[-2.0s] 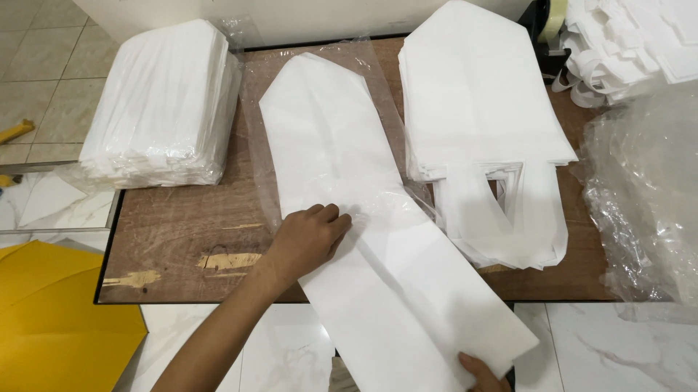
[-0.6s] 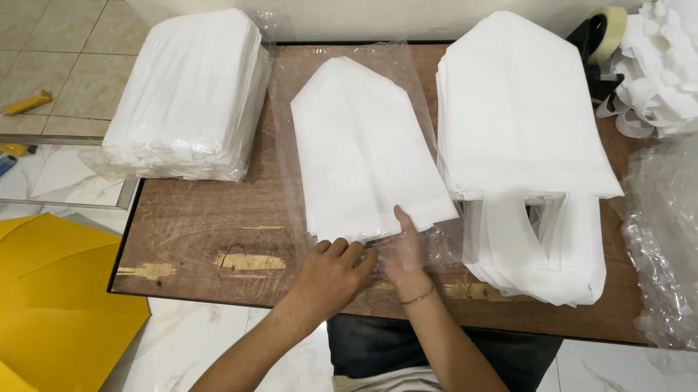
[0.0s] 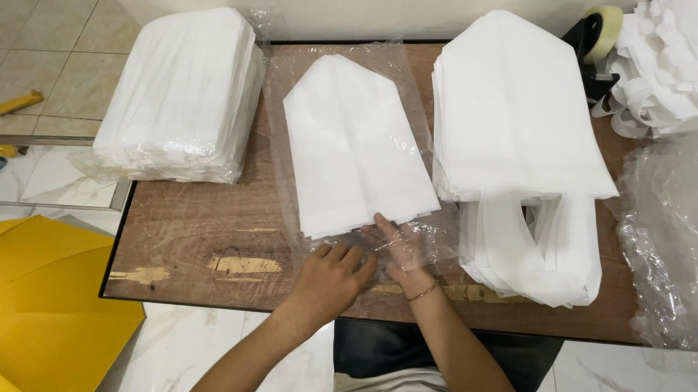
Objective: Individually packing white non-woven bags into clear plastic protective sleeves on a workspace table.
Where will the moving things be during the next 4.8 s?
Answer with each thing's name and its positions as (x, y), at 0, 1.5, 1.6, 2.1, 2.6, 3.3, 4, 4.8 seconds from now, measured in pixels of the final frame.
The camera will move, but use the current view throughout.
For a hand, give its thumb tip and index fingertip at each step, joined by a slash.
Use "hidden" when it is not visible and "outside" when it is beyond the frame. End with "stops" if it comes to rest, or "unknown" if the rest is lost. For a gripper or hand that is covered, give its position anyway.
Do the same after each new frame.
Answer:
white non-woven bag: (517, 110) (517, 110) (517, 110) (517, 110) (519, 113) (598, 99) (570, 132) (581, 266)
left hand: (352, 265)/(368, 259) (370, 269)/(368, 264) (361, 268)/(366, 267) (416, 299)/(416, 272) (480, 167)/(459, 144) (527, 151)/(479, 108) (532, 177)/(544, 150) (367, 265)/(380, 253)
right hand: (379, 219)/(379, 218) (374, 236)/(376, 226) (374, 234)/(378, 224) (492, 365)/(448, 329) (591, 170)/(609, 168) outside outside/(614, 194) (656, 349)/(634, 332)

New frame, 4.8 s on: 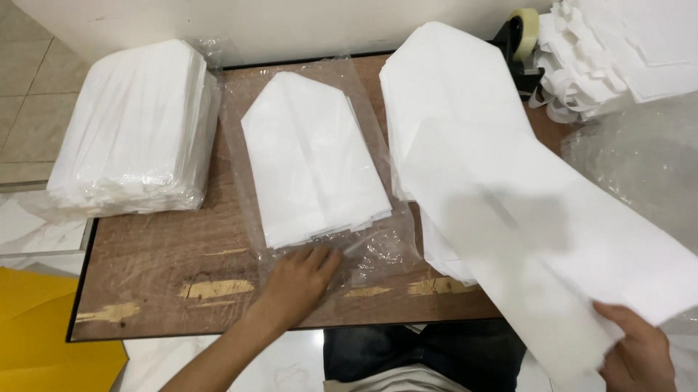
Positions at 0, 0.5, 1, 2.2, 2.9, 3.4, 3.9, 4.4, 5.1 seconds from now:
white non-woven bag: (534, 245) hidden hidden (313, 156) stops
white non-woven bag: (453, 87) (453, 87) (453, 87) (453, 87) (453, 87) (468, 105) (515, 89) (511, 88) (560, 200)
left hand: (329, 268)/(340, 255) (331, 224)/(338, 220) (339, 266)/(353, 262) (347, 266)/(351, 266) (366, 286)/(368, 261) (427, 166)/(408, 148) (453, 182)/(431, 127) (414, 122)/(436, 110) (373, 291)/(417, 250)

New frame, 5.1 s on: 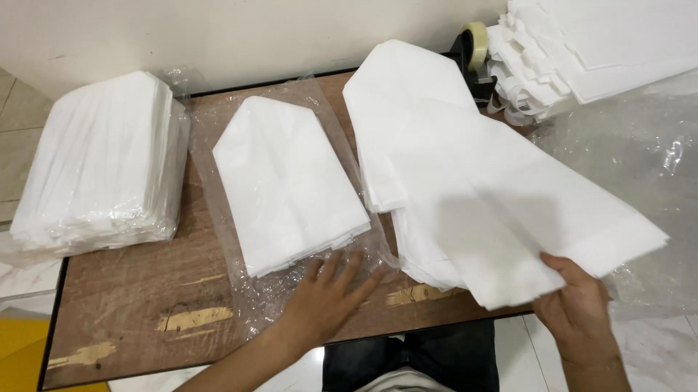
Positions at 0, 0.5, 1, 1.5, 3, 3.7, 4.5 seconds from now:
white non-woven bag: (507, 207) (435, 286) (375, 353) (282, 220) (280, 182) (286, 181) (286, 181)
white non-woven bag: (401, 89) (401, 89) (401, 89) (401, 89) (401, 89) (423, 123) (451, 122)
clear plastic sleeve: (292, 198) (279, 186) (278, 191) (272, 201) (280, 197) (294, 194) (294, 194)
left hand: (346, 309)/(384, 265) (293, 237)/(303, 227) (312, 275)/(318, 266) (312, 278)/(317, 268) (324, 290)/(327, 285) (398, 199)/(391, 172) (435, 210)/(419, 156)

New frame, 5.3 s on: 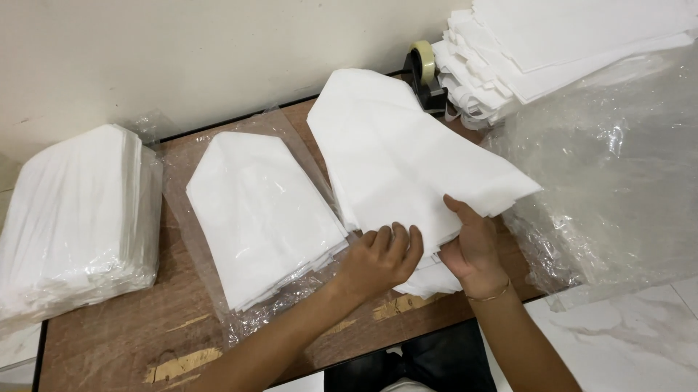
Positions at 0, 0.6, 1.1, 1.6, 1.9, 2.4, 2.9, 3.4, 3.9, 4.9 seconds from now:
white non-woven bag: (425, 172) (479, 254) (431, 298) (373, 352) (299, 280) (256, 219) stops
clear plastic sleeve: (265, 223) (261, 230) (255, 228) (253, 236) (254, 238) (242, 236) (245, 234) (258, 232) (259, 232) (266, 235)
left hand: (404, 236)/(416, 231) (311, 332)/(306, 307) (282, 287)/(287, 284) (281, 326)/(298, 318) (282, 328)/(299, 320) (289, 323)/(294, 321) (286, 327)/(295, 319) (293, 336)/(295, 336) (295, 337)/(295, 341) (361, 205)/(347, 188)
right hand: (451, 194)/(449, 189) (558, 317)/(553, 316) unknown

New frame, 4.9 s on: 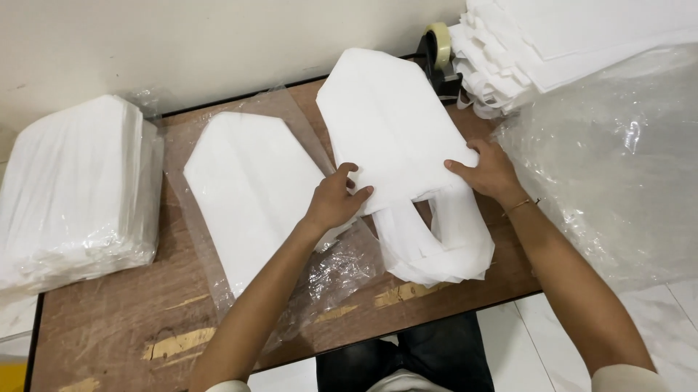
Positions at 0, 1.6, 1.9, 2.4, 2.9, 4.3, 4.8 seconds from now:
white non-woven bag: (393, 128) (436, 163) (480, 191) (426, 266) (377, 335) (251, 201) (244, 201)
clear plastic sleeve: (268, 212) (268, 212) (268, 212) (256, 202) stops
left hand: (368, 188)/(353, 171) (419, 235)/(435, 218) (348, 327)/(363, 287) (264, 267)/(268, 262) (270, 305)/(288, 296) (289, 308)/(290, 307) (275, 309)/(283, 305)
right hand: (444, 162)/(468, 144) (469, 188)/(462, 178) (521, 225)/(507, 212) unknown

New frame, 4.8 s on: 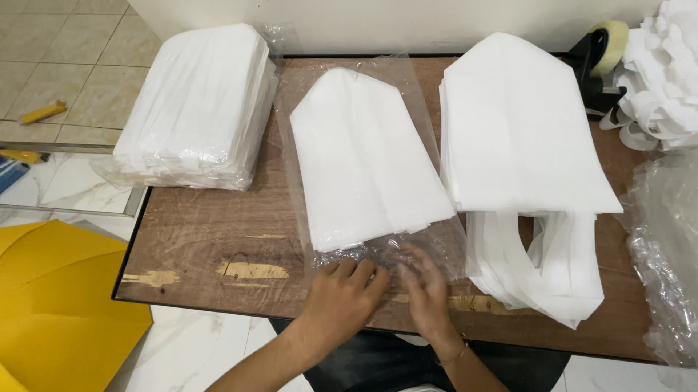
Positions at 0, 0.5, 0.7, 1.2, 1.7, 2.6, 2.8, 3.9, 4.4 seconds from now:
white non-woven bag: (522, 127) (522, 127) (522, 127) (522, 127) (518, 134) (571, 109) (600, 132) (594, 298) hidden
clear plastic sleeve: (366, 169) (367, 170) (367, 172) (377, 180) (377, 180) (377, 180) (377, 180) (373, 175) (375, 172)
left hand: (364, 276)/(374, 276) (358, 279)/(370, 279) (366, 282)/(370, 284) (456, 240)/(454, 218) (479, 193)/(465, 162) (508, 152)/(526, 140) (545, 183)/(558, 176) (373, 263)/(382, 255) (403, 235)/(408, 231)
right hand: (399, 264)/(400, 247) (388, 269)/(374, 227) (381, 265)/(376, 228) (542, 282)/(522, 252) (593, 189)/(611, 186) outside (690, 220)/(660, 194) outside/(635, 386) unknown

